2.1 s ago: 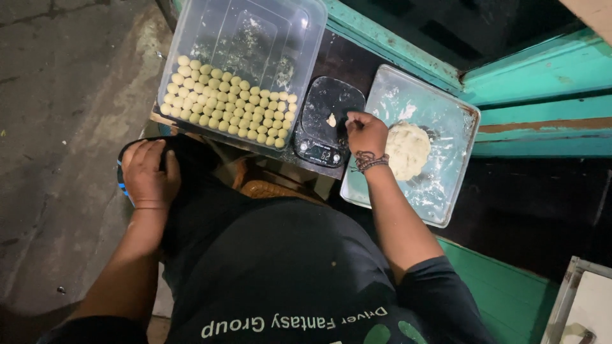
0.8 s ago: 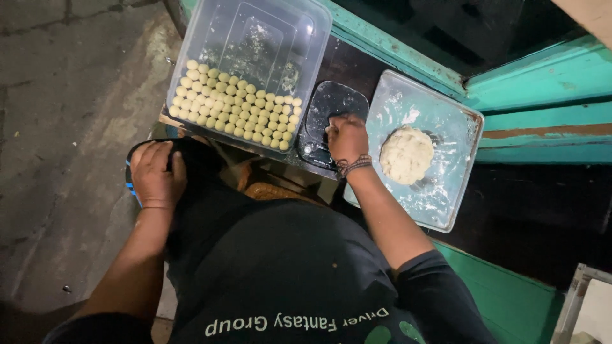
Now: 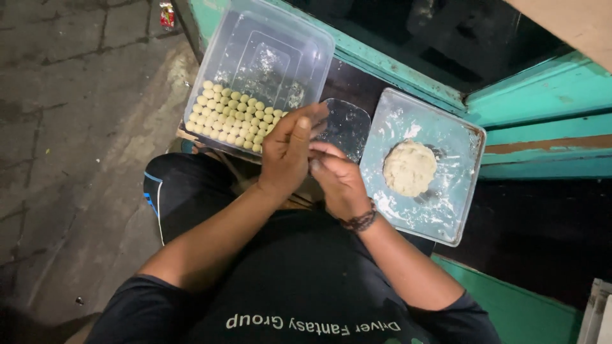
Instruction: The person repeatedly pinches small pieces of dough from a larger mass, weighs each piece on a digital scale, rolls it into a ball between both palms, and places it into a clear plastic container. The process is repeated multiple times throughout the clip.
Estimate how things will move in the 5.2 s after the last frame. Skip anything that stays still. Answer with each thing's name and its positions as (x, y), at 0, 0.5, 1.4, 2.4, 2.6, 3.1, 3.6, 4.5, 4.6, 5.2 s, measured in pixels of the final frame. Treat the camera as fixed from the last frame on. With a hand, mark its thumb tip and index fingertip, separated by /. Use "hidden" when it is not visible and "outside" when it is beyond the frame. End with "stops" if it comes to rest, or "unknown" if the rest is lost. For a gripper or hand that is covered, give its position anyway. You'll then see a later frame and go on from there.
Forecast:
left hand: (304, 119)/(318, 104) (372, 212)/(387, 147) (374, 214)/(392, 157) (380, 211)/(395, 154) (372, 180)/(376, 131) (376, 193)/(394, 155) (373, 204)/(384, 141) (363, 190)/(365, 126) (363, 192)/(366, 126) (364, 204)/(376, 141)
right hand: (310, 161)/(300, 158) (373, 155)/(370, 116) (395, 173)/(361, 123) (412, 143)/(365, 119) (409, 153)/(358, 123) (415, 152)/(371, 128) (410, 148)/(359, 119) (378, 213)/(387, 152) (377, 191)/(367, 142) (380, 156)/(337, 112)

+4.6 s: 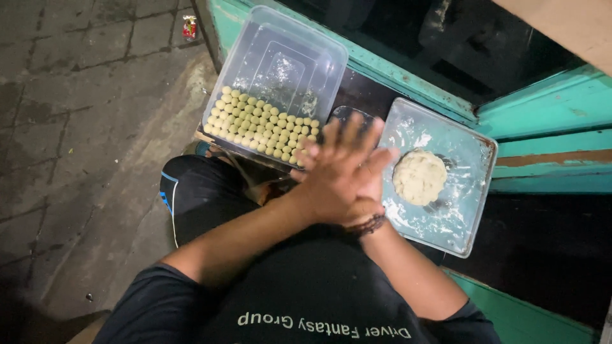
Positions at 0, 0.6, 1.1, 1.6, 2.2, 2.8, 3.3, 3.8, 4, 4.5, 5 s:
left hand: (374, 194)/(379, 130) (374, 206)/(387, 145) (380, 193)/(385, 136) (373, 191)/(378, 131) (347, 161)/(336, 108) (222, 170)/(205, 149) (218, 172)/(200, 155) stops
right hand: (387, 194)/(379, 146) (391, 161)/(350, 117) (392, 172)/(360, 124) (387, 146)/(338, 122) (331, 159)/(321, 151) (359, 161)/(354, 155) (325, 129)/(322, 121) (319, 120)/(320, 118) (330, 121)/(329, 114) (421, 180)/(423, 178) (401, 192)/(410, 191)

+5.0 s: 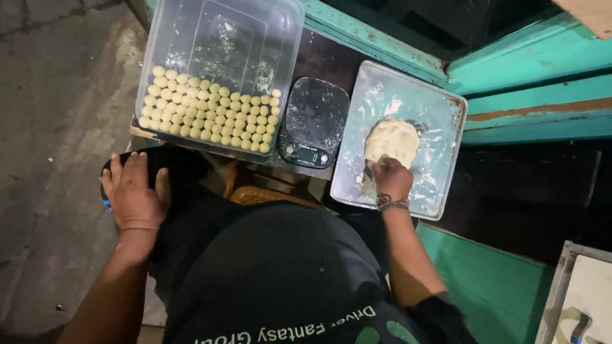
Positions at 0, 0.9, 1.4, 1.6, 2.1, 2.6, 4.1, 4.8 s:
small pale dough piece: hidden hidden (389, 160) (402, 165) (330, 125) (321, 120) stops
left hand: (163, 170)/(144, 154) (163, 171)/(145, 154) (162, 173)/(145, 157) (163, 171)/(145, 156) (162, 171)/(144, 156) (165, 171)/(144, 155) (165, 170)/(143, 156) outside/(402, 342)
right hand: (374, 163)/(382, 161) (375, 169)/(378, 157) (387, 167)/(389, 161) (394, 163)/(395, 162) (330, 128)/(335, 119) (345, 128)/(345, 122) (374, 158)/(385, 158) (375, 160)/(381, 166)

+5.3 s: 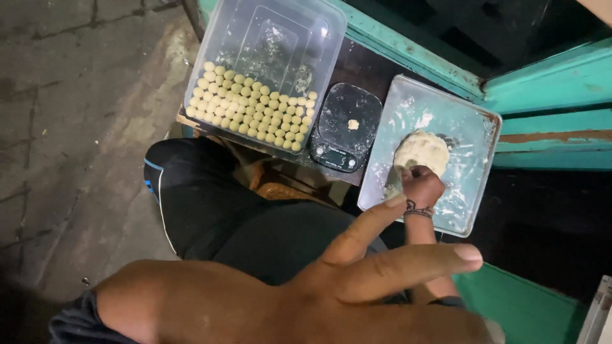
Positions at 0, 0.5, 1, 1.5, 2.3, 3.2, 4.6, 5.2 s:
left hand: outside/(476, 331) (294, 167)/(288, 143) (211, 166)/(196, 151) (210, 161)/(196, 149) (210, 160)/(198, 149) (304, 124)/(314, 101) (390, 257)/(419, 193) (384, 226)/(398, 159)
right hand: (407, 168)/(410, 169) (373, 134)/(368, 129) (363, 126)/(358, 123) (367, 126)/(367, 119) (350, 130)/(350, 118) (310, 155)/(304, 149) (450, 154)/(376, 123) (417, 155)/(343, 132)

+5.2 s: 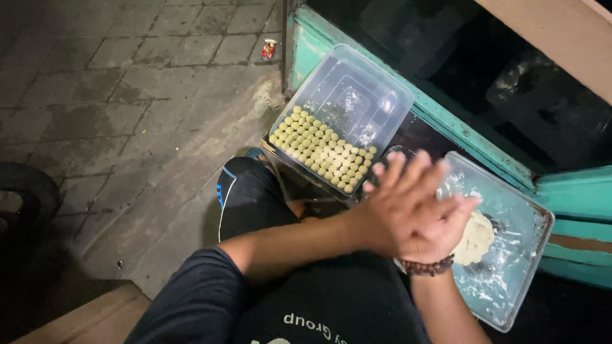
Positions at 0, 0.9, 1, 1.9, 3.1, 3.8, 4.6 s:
left hand: (435, 251)/(457, 196) (434, 245)/(455, 188) (433, 242)/(451, 186) (429, 241)/(452, 185) (425, 230)/(439, 174) (424, 225)/(435, 168) (428, 240)/(444, 186)
right hand: (472, 201)/(415, 165) (478, 193)/(433, 158) (474, 190)/(431, 158) (452, 189)/(421, 167) (439, 190)/(406, 173) (435, 199)/(401, 182) (433, 201)/(400, 186)

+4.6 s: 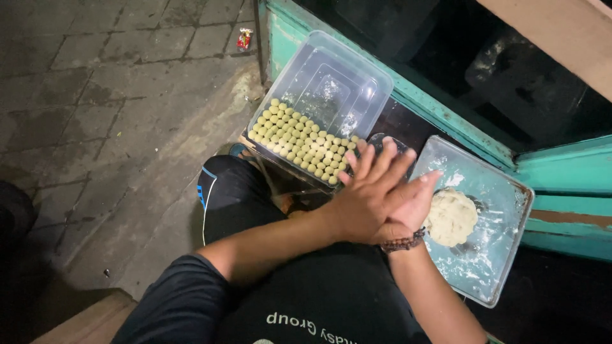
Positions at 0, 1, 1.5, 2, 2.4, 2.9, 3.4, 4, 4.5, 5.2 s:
small pale dough piece: hidden hidden (381, 185) hidden hidden hidden (348, 138) stops
left hand: (413, 235)/(427, 179) (397, 197)/(397, 140) (387, 194)/(388, 178) (332, 137)/(333, 128) (346, 140)/(345, 137) (345, 147)/(349, 140) (327, 147)/(328, 134) (250, 170)/(244, 161) stops
right hand: (418, 191)/(384, 178) (392, 177)/(354, 162) (392, 171)/(377, 150) (414, 177)/(391, 169) (432, 219)/(419, 213) (445, 243)/(438, 238) (449, 248)/(451, 249) (426, 224)/(429, 233) (441, 238)/(446, 229) (436, 228)/(441, 227)

